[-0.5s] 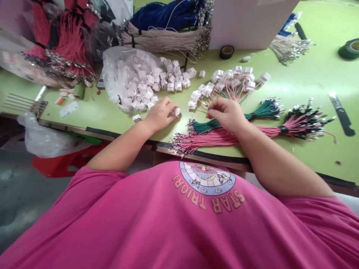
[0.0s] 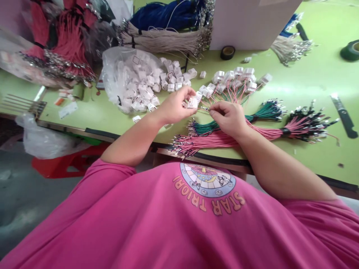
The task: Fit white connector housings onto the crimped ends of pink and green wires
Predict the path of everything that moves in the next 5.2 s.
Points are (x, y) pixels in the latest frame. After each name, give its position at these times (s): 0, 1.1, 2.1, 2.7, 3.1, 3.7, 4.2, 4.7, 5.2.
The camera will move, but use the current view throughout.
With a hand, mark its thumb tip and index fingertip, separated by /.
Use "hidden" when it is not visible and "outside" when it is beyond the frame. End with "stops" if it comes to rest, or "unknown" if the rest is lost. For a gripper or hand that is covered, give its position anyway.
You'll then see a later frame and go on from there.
white connector housing: (192, 103) (200, 116) (199, 108) (200, 112) (198, 99) (191, 109) hidden hidden hidden
white connector housing: hidden hidden hidden hidden hidden (181, 99) (193, 109) stops
white connector housing: hidden hidden hidden hidden hidden (174, 112) (177, 126) stops
pink crimped wire: hidden hidden hidden hidden hidden (212, 139) (207, 136) (217, 117) (215, 119)
left hand: (192, 111)/(194, 99) (205, 122)/(205, 115) (202, 110)/(204, 104) (205, 117)/(203, 109) (202, 106)/(200, 99) (184, 101)/(181, 95) (196, 114)/(200, 104) (198, 115)/(198, 108) (197, 119)/(196, 108)
right hand: (211, 112)/(208, 114) (208, 117)/(205, 120) (212, 113)/(211, 118) (208, 117)/(207, 122) (211, 111)/(207, 112) (205, 137)/(204, 142) (194, 137)/(192, 142) (209, 117)/(204, 119) (207, 118)/(206, 124)

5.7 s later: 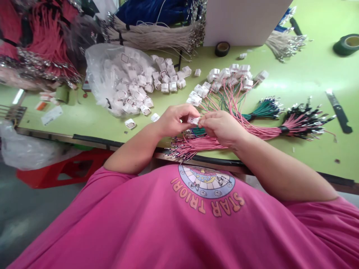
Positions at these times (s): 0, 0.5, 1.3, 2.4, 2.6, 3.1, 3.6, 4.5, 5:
white connector housing: (194, 120) (187, 121) (186, 112) (190, 115) hidden hidden hidden (187, 110) (188, 110)
pink crimped wire: (214, 126) (208, 133) (209, 129) (210, 130) (209, 130) (210, 131) (208, 116) hidden hidden
green crimped wire: hidden (213, 124) (212, 117) (213, 112) (211, 112) (212, 111) (217, 109) (210, 114) (211, 115)
left hand: (199, 129)/(197, 120) (189, 131)/(191, 123) (200, 116)/(199, 113) (200, 120)/(198, 123) (199, 120)/(197, 123) (198, 118)/(195, 121) (192, 114)/(188, 117) (189, 114)/(190, 109) (189, 117)/(190, 108)
right hand: (198, 124)/(202, 127) (210, 130)/(208, 134) (211, 119)/(208, 119) (208, 114)/(209, 114) (204, 115)/(209, 114) (206, 112)/(213, 112) (219, 102)/(225, 102) (203, 115)/(204, 118) (205, 115)/(205, 119)

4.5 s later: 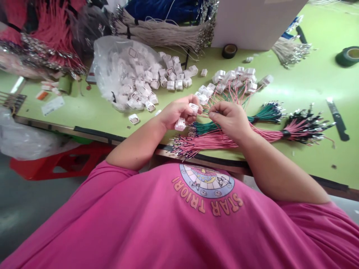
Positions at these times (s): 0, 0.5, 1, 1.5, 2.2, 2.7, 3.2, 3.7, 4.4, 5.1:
white connector housing: (180, 125) (181, 126) (184, 131) (185, 130) (168, 96) (193, 101) (195, 106) (195, 108) (198, 113) (195, 105)
green crimped wire: hidden hidden hidden hidden (210, 124) (214, 119) (214, 118) (214, 118) (215, 116) (211, 113)
left hand: (196, 112)/(196, 107) (195, 115)/(196, 106) (203, 121)/(199, 110) (205, 117)/(201, 110) (169, 80)/(170, 84) (199, 107)/(198, 97) (204, 109)/(196, 108) (199, 93)/(203, 104) (207, 121)/(205, 112) (201, 112)/(202, 104)
right hand: (209, 114)/(210, 117) (211, 114)/(210, 118) (209, 115)/(209, 119) (209, 111)/(208, 116) (203, 126)/(201, 128) (208, 120)/(205, 122) (206, 118)/(206, 121) (206, 116)/(205, 122) (206, 116)/(204, 119) (203, 126)/(202, 126)

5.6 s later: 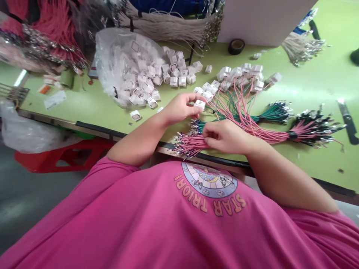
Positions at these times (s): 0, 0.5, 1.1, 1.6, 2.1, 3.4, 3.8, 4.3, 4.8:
white connector housing: (200, 105) (201, 106) (201, 106) (205, 109) (213, 72) (211, 79) hidden hidden hidden
white connector housing: (160, 110) (160, 110) (160, 110) (160, 110) hidden (203, 114) (201, 113) (201, 115) (197, 109)
pink crimped wire: (214, 137) (222, 114) (223, 112) (222, 115) hidden hidden hidden hidden hidden
green crimped wire: hidden hidden hidden hidden (219, 121) (220, 115) (218, 116) (217, 118) (214, 113)
left hand: (203, 111)/(206, 103) (208, 109)/(207, 104) (208, 112)/(206, 104) (211, 119)/(208, 108) (213, 80)/(216, 71) (207, 110)/(202, 109) (206, 111)/(203, 111) (209, 117)/(203, 113) (206, 112)/(201, 107)
right hand: (208, 139)/(205, 142) (219, 114)/(211, 113) (218, 113)/(213, 117) (212, 113)/(209, 119) (221, 124)/(215, 128) (217, 113)/(213, 120) (213, 115)/(214, 122) (208, 117)/(209, 123) (209, 116)/(204, 117)

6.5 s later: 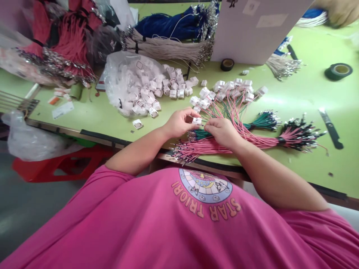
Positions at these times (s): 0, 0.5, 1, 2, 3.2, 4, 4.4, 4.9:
handful of white connector housings: (177, 84) (177, 84) (177, 84) (177, 86) (172, 113) (162, 107) stops
green crimped wire: hidden hidden hidden hidden (213, 131) (218, 121) stops
left hand: (203, 129)/(198, 119) (202, 129)/(198, 119) (202, 132)/(199, 122) (187, 65)/(181, 61) (188, 96)/(193, 96) (200, 105)/(204, 112) (207, 119)/(205, 117) (206, 122)/(204, 115)
right hand: (206, 127)/(207, 132) (204, 126)/(206, 132) (203, 127)/(203, 133) (202, 130)/(203, 134) (209, 131)/(203, 134) (213, 120)/(210, 126) stops

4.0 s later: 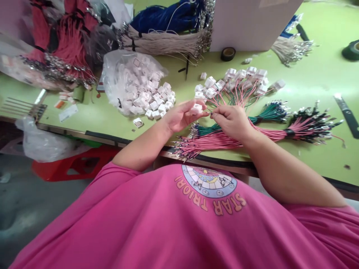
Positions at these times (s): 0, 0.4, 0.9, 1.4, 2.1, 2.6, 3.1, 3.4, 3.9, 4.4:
white connector housing: (196, 109) (200, 113) (199, 113) (200, 113) (200, 114) (199, 112) (199, 112) (199, 113) (199, 112) (202, 115)
small bunch of pink wires: hidden hidden hidden hidden hidden (208, 141) (203, 136) (221, 115) (223, 114) (215, 115)
left hand: (198, 100)/(203, 107) (206, 114)/(205, 111) (205, 117)/(204, 110) (206, 120)/(205, 112) (206, 121)/(205, 112) (202, 118)/(203, 110) (205, 118)/(205, 110) (205, 116)/(204, 111) (205, 116)/(204, 110) (208, 123)/(206, 113)
right hand: (213, 115)/(211, 121) (213, 115)/(211, 122) (213, 116)/(212, 123) (212, 115)/(211, 122) (209, 120)/(206, 123) (211, 146)/(210, 148) (199, 140)/(199, 144) (211, 119)/(212, 120) (213, 118)/(216, 122) (206, 119)/(211, 124)

